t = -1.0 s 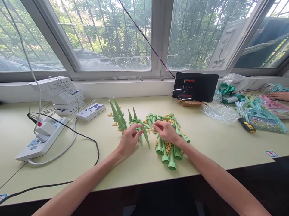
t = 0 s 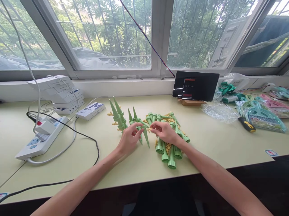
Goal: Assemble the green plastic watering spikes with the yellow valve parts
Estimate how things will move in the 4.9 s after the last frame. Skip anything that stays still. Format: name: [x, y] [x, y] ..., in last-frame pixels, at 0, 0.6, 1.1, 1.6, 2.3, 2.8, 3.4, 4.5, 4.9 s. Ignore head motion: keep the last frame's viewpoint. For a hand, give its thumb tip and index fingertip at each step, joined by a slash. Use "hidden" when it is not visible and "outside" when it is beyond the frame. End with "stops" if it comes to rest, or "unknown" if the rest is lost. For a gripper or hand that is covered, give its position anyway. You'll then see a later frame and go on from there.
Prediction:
left hand: [144, 130]/[144, 127] [144, 130]/[143, 129] [145, 131]/[143, 129] [145, 131]/[144, 128] [144, 131]/[143, 129] [145, 132]/[144, 128] [148, 135]/[146, 128] stops
right hand: [150, 130]/[150, 130] [150, 130]/[151, 130] [151, 128]/[153, 135] [149, 131]/[151, 132] [150, 129]/[154, 135] [150, 131]/[153, 135] [151, 130]/[154, 137] [150, 133]/[151, 133] [150, 129]/[155, 137]

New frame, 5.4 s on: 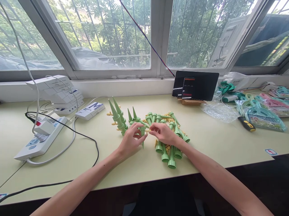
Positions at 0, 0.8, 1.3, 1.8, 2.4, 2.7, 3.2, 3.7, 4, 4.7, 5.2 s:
green plastic watering spike: [143, 136] [143, 136] [143, 136] [143, 136] [143, 136] [143, 136] [143, 136] [143, 136] [143, 136] [150, 135] [153, 136]
right hand: [149, 132]/[151, 133] [150, 130]/[154, 138] [150, 132]/[152, 135] [149, 133]/[151, 133] [149, 132]/[151, 135] [149, 133]/[152, 135] [150, 132]/[152, 137] [149, 131]/[153, 138] [149, 131]/[152, 138] [151, 125]/[156, 134] [151, 125]/[157, 134]

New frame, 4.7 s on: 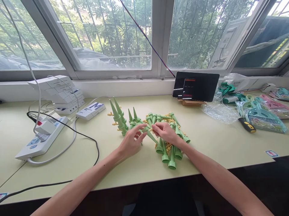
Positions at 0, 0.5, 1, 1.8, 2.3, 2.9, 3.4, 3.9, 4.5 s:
green plastic watering spike: [151, 136] [153, 136] [148, 128] [151, 129] [147, 115] [142, 115] stops
small yellow valve: [151, 129] [151, 130] [149, 131] hidden hidden hidden hidden [144, 121] [144, 121]
left hand: [146, 133]/[148, 126] [147, 136]/[150, 130] [147, 135]/[145, 130] [145, 134]/[145, 137] [145, 137]/[144, 143] [145, 138]/[144, 144] [145, 138]/[143, 145] [146, 139]/[137, 147] [146, 138]/[137, 144]
right hand: [152, 125]/[157, 134] [152, 125]/[158, 134] [149, 131]/[149, 128] [150, 129]/[151, 130] [146, 116]/[148, 119] [141, 114]/[143, 116] [140, 117]/[142, 117] [155, 115]/[154, 118] [147, 127]/[150, 128]

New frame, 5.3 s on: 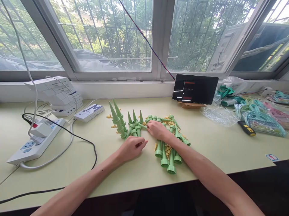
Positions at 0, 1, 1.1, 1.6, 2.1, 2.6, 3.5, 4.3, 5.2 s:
green plastic watering spike: [144, 127] [141, 125] [141, 126] [142, 129] [142, 128] [141, 129] [137, 136] [136, 138] [137, 139]
left hand: [146, 142]/[137, 148] [138, 126]/[136, 124] [137, 126]/[136, 124] [139, 129]/[139, 127] [138, 127]/[137, 125] [138, 128]/[139, 125] [135, 126]/[138, 124] [136, 127]/[139, 129] [137, 127]/[139, 130]
right hand: [148, 128]/[149, 130] [149, 129]/[150, 132] [149, 129]/[150, 131] [149, 129]/[150, 131] [148, 134]/[150, 134] [147, 138]/[151, 136] [154, 129]/[153, 129] [147, 123]/[148, 127] [147, 125]/[147, 126]

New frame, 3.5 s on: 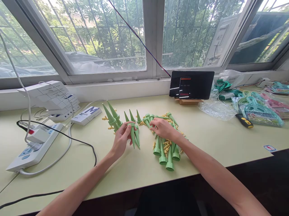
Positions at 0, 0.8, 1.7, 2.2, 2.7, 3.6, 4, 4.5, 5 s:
green plastic watering spike: [133, 136] [132, 138] [133, 139] [134, 140] [133, 140] [134, 140] [135, 138] [137, 138] [139, 139]
small yellow valve: hidden hidden hidden hidden [143, 126] [143, 125] [144, 128] [143, 131] [142, 132]
left hand: [132, 126]/[135, 124] [133, 127]/[136, 129] [134, 127]/[137, 130] [135, 127]/[136, 131] [135, 128]/[136, 132] [135, 128]/[138, 129] [135, 127]/[138, 126] [135, 128]/[138, 125] [138, 130]/[140, 127]
right hand: [151, 128]/[151, 128] [144, 122]/[145, 126] [144, 124]/[145, 125] [145, 125]/[145, 126] [144, 127]/[143, 125] [145, 127]/[147, 129] [146, 129]/[141, 125] [142, 132]/[145, 128] [142, 131]/[146, 131]

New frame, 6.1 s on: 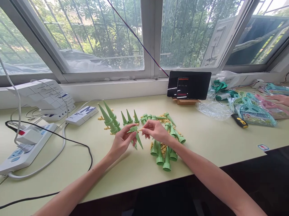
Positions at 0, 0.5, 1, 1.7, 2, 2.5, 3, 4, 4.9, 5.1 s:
right hand: [140, 129]/[145, 131] [140, 129]/[144, 131] [141, 131]/[145, 133] [142, 130]/[146, 135] [141, 130]/[146, 136] [142, 132]/[144, 135] [143, 130]/[148, 137] [141, 132]/[144, 137] [141, 133]/[145, 139] [141, 133]/[146, 139]

